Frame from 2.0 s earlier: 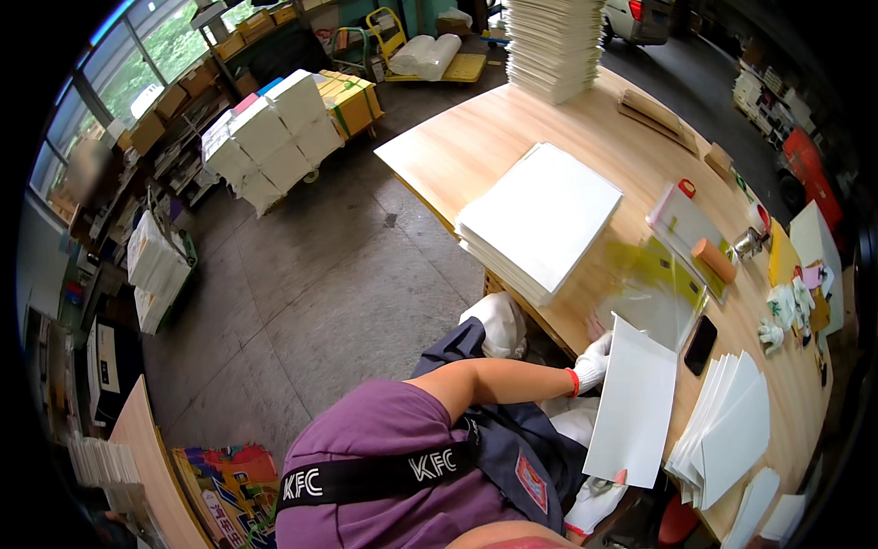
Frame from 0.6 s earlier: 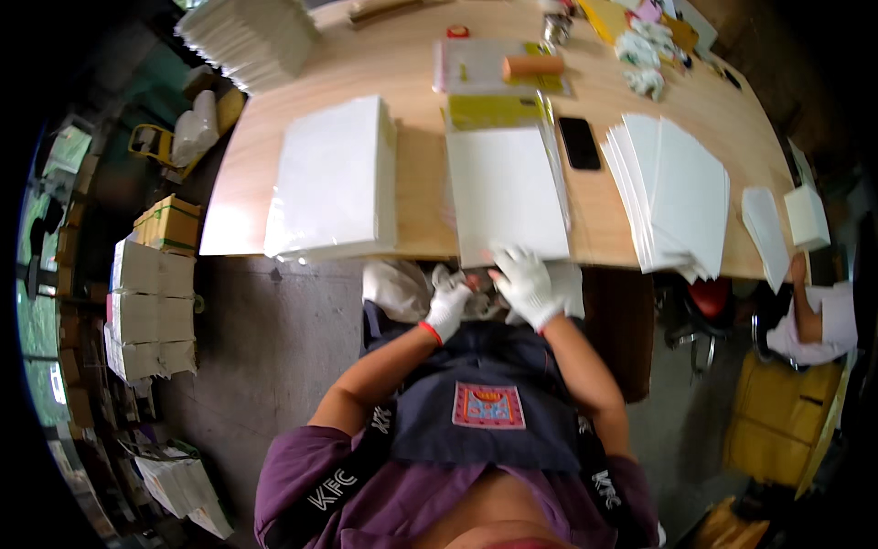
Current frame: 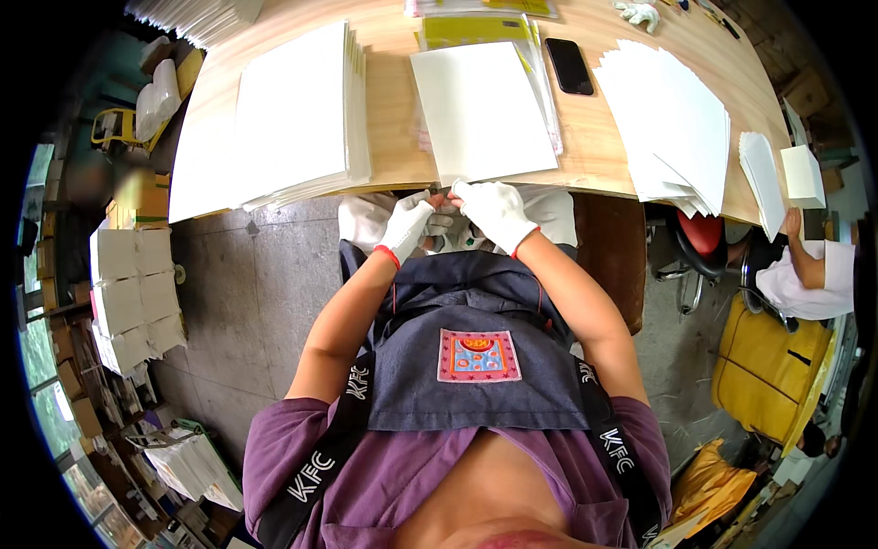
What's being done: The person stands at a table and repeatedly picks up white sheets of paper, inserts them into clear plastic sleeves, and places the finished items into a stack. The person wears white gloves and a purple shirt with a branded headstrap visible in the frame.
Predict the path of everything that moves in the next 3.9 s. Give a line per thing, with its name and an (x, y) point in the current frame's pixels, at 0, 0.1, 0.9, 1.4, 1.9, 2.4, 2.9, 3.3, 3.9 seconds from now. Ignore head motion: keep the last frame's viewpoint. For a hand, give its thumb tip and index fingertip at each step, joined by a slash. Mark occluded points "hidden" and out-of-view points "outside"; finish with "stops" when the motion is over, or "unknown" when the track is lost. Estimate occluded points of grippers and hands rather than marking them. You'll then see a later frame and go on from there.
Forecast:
white paper sheet: (483, 113) (483, 111) (479, 125) (473, 136) (297, 107) (290, 112) stops
white paper sheet: hidden hidden hidden hidden hidden (677, 130) (676, 145) (672, 138) (551, 210)
clear plastic sleeve: (483, 115) (483, 114) (479, 127) (473, 136) (297, 107) (290, 112) stops
left hand: (436, 198)/(443, 198) (436, 200)/(444, 200) (426, 215)/(437, 201) (410, 186)/(407, 177) (234, 191)/(227, 173) (433, 227)/(437, 196) (467, 140)/(470, 119) (458, 155)/(469, 132) (442, 149)/(451, 137)
right hand: (460, 200)/(458, 192) (454, 200)/(454, 194) (542, 215)/(547, 199) (534, 197)/(531, 205) (353, 149)/(359, 164) (661, 161)/(666, 152) (628, 220)/(640, 220) (692, 216)/(681, 210) (614, 255)/(609, 246)

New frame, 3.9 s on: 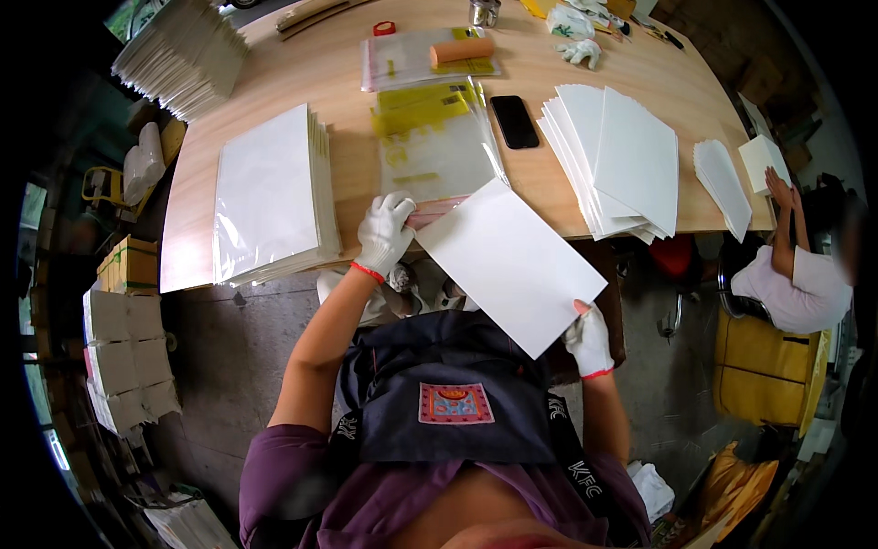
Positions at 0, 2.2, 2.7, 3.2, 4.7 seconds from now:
white paper sheet: (512, 265) (447, 194) (436, 205) (350, 180) (267, 194)
clear plastic sleeve: (436, 154) (446, 196) (436, 205) (350, 181) (267, 194)
left hand: (404, 221)/(411, 208) (400, 279)/(400, 274) (397, 275)/(395, 271) (289, 268)/(284, 247) (418, 222)/(421, 201)
right hand: (578, 297)/(572, 290) (595, 328)/(595, 328) (498, 258)/(505, 254) (434, 242)/(425, 236) (608, 278)/(601, 285)

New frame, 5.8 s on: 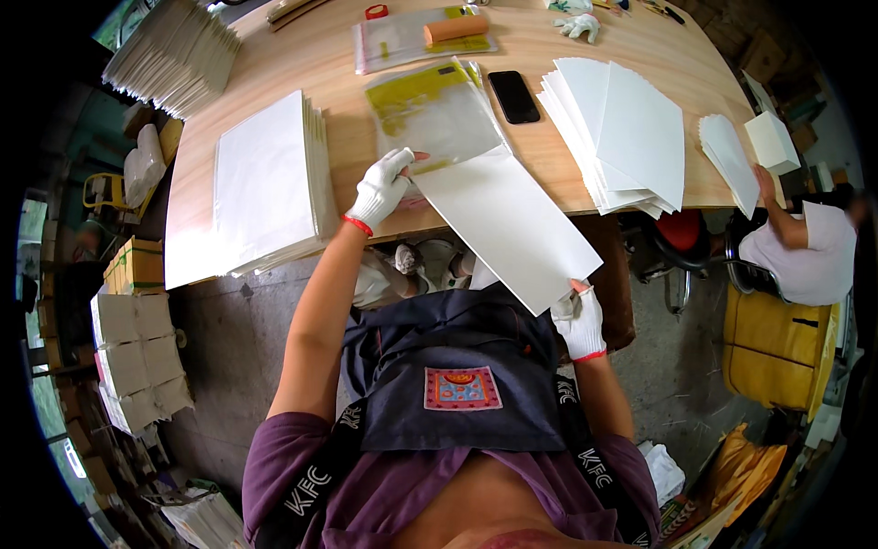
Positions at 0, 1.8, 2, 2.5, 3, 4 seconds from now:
white paper sheet: (508, 226) (439, 169) (445, 175) (431, 182) (305, 169) (258, 185)
clear plastic sleeve: (439, 126) (439, 172) (445, 178) (431, 182) (304, 169) (258, 185)
thin adhesive backing strip: hidden (536, 224) (588, 296) hidden hidden hidden
left hand: (402, 177)/(423, 162) (403, 251)/(411, 258) (396, 263)/(396, 255) (391, 254)/(387, 245) (246, 258)/(243, 240) (416, 239)/(420, 219)
right hand: (573, 282)/(568, 270) (564, 225)/(560, 230) (590, 309)/(593, 308) (500, 229)/(511, 234) (393, 211)/(385, 201) (606, 151)/(616, 144)

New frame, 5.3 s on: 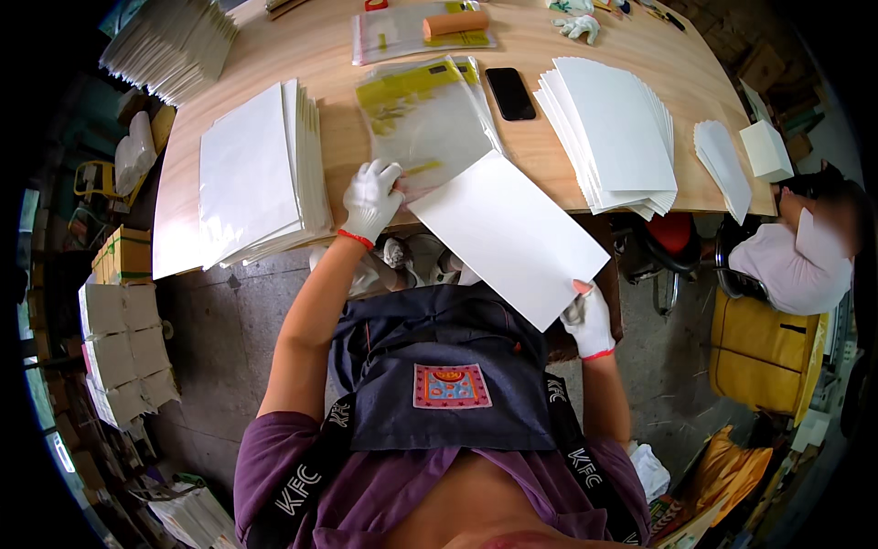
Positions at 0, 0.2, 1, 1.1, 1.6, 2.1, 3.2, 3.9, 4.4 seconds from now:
white paper sheet: (510, 236) (501, 228) (478, 219) (457, 204) (431, 153) (428, 162) (328, 164) (258, 173) (252, 170)
clear plastic sleeve: (425, 130) (424, 123) (426, 136) (433, 152) (429, 156) (427, 165) (328, 164) (258, 173) (252, 170)
left hand: (391, 186)/(396, 176) (393, 181)/(411, 166) (477, 247)/(479, 227) (471, 254)/(469, 241) (400, 242)/(404, 240) (393, 249)/(395, 254) (277, 251)/(270, 234) (207, 177)/(209, 174) (179, 231)/(157, 213)
right hand: (578, 282)/(566, 267) (561, 281)/(555, 269) (524, 268)/(516, 264) (499, 261)/(493, 257) (426, 242)/(421, 233) (583, 257)/(579, 265) (422, 211)/(420, 217) (278, 132)/(297, 124) (507, 185)/(495, 182)

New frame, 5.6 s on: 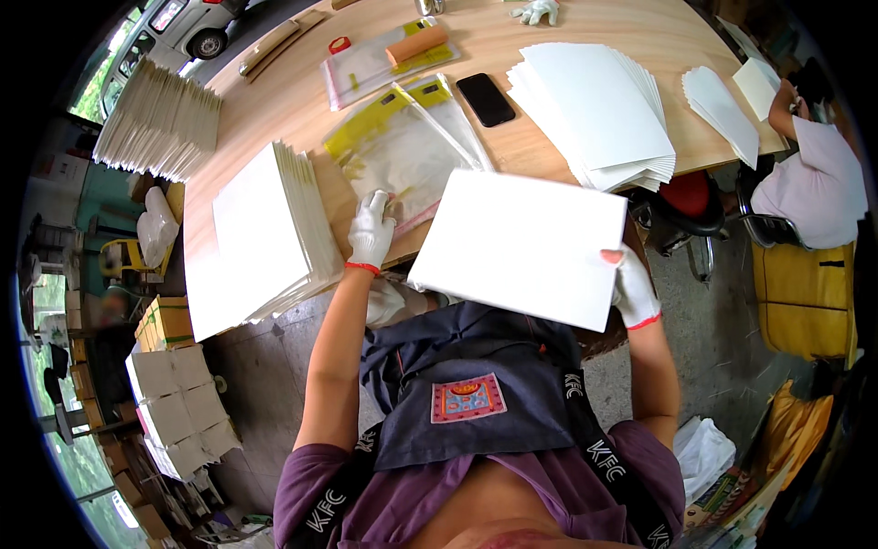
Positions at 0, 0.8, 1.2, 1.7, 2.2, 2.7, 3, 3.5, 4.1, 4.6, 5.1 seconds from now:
white paper sheet: (521, 247) (478, 229) (472, 223) (433, 185) (428, 184) (432, 189) (423, 190) (419, 202) (253, 240) (257, 234) (257, 234)
clear plastic sleeve: (401, 158) (388, 153) (388, 162) (432, 185) (426, 188) (432, 192) (423, 193) (418, 203) (252, 240) (257, 234) (257, 234)
clear plastic sleeve: hidden hidden hidden hidden hidden hidden hidden hidden (419, 185) (419, 185) (429, 166)
left hand: (388, 218)/(390, 198) (389, 224)/(376, 195) (405, 213)/(425, 202) (456, 269)/(460, 259) (409, 279)/(419, 273) (408, 279)/(413, 280) (417, 274)/(411, 269) (390, 271)/(388, 268) (239, 314)/(230, 302) (423, 274)/(414, 248) (421, 224)/(422, 203)
right hand: (604, 245)/(585, 233) (542, 262)/(533, 266) (541, 252)/(530, 245) (488, 246)/(477, 239) (427, 273)/(426, 267) (620, 258)/(626, 265) (528, 255)/(532, 243) (501, 234)/(503, 241) (309, 265)/(323, 277) (613, 177)/(607, 184) (609, 160)/(608, 165)

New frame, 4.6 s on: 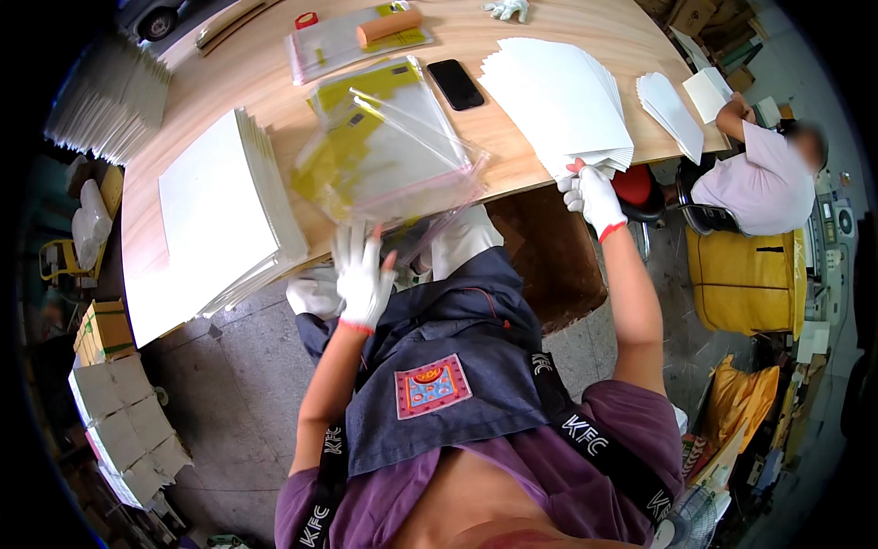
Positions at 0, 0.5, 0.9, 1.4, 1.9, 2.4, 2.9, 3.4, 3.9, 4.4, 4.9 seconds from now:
white paper sheet: (562, 103) (566, 98) (578, 131) (483, 251) (474, 215) (464, 217) (398, 166) (398, 165) (395, 175) (384, 189) (265, 188)
clear plastic sleeve: (384, 162) (395, 144) (393, 146) (383, 142) (379, 129) (386, 142) (396, 168) (398, 168) (396, 178) (384, 189) (266, 188)
left hand: (389, 254)/(381, 226) (384, 204)/(385, 182) (390, 207)/(390, 188) (366, 203)/(370, 189) (361, 191)/(378, 175) (420, 204)/(422, 192) (413, 256)/(421, 247) (379, 257)/(387, 258) (368, 277)/(370, 266) (363, 266)/(357, 263) (235, 300)/(229, 291)
right hand: (576, 163)/(569, 170) (571, 148)/(569, 152) (602, 179)/(593, 179) (561, 247)/(540, 241) (535, 250)/(526, 252) (524, 257)/(509, 264) (435, 241)/(422, 232) (395, 266)/(396, 260) (544, 272)/(545, 263) (465, 219)/(475, 222) (372, 218)/(365, 225)

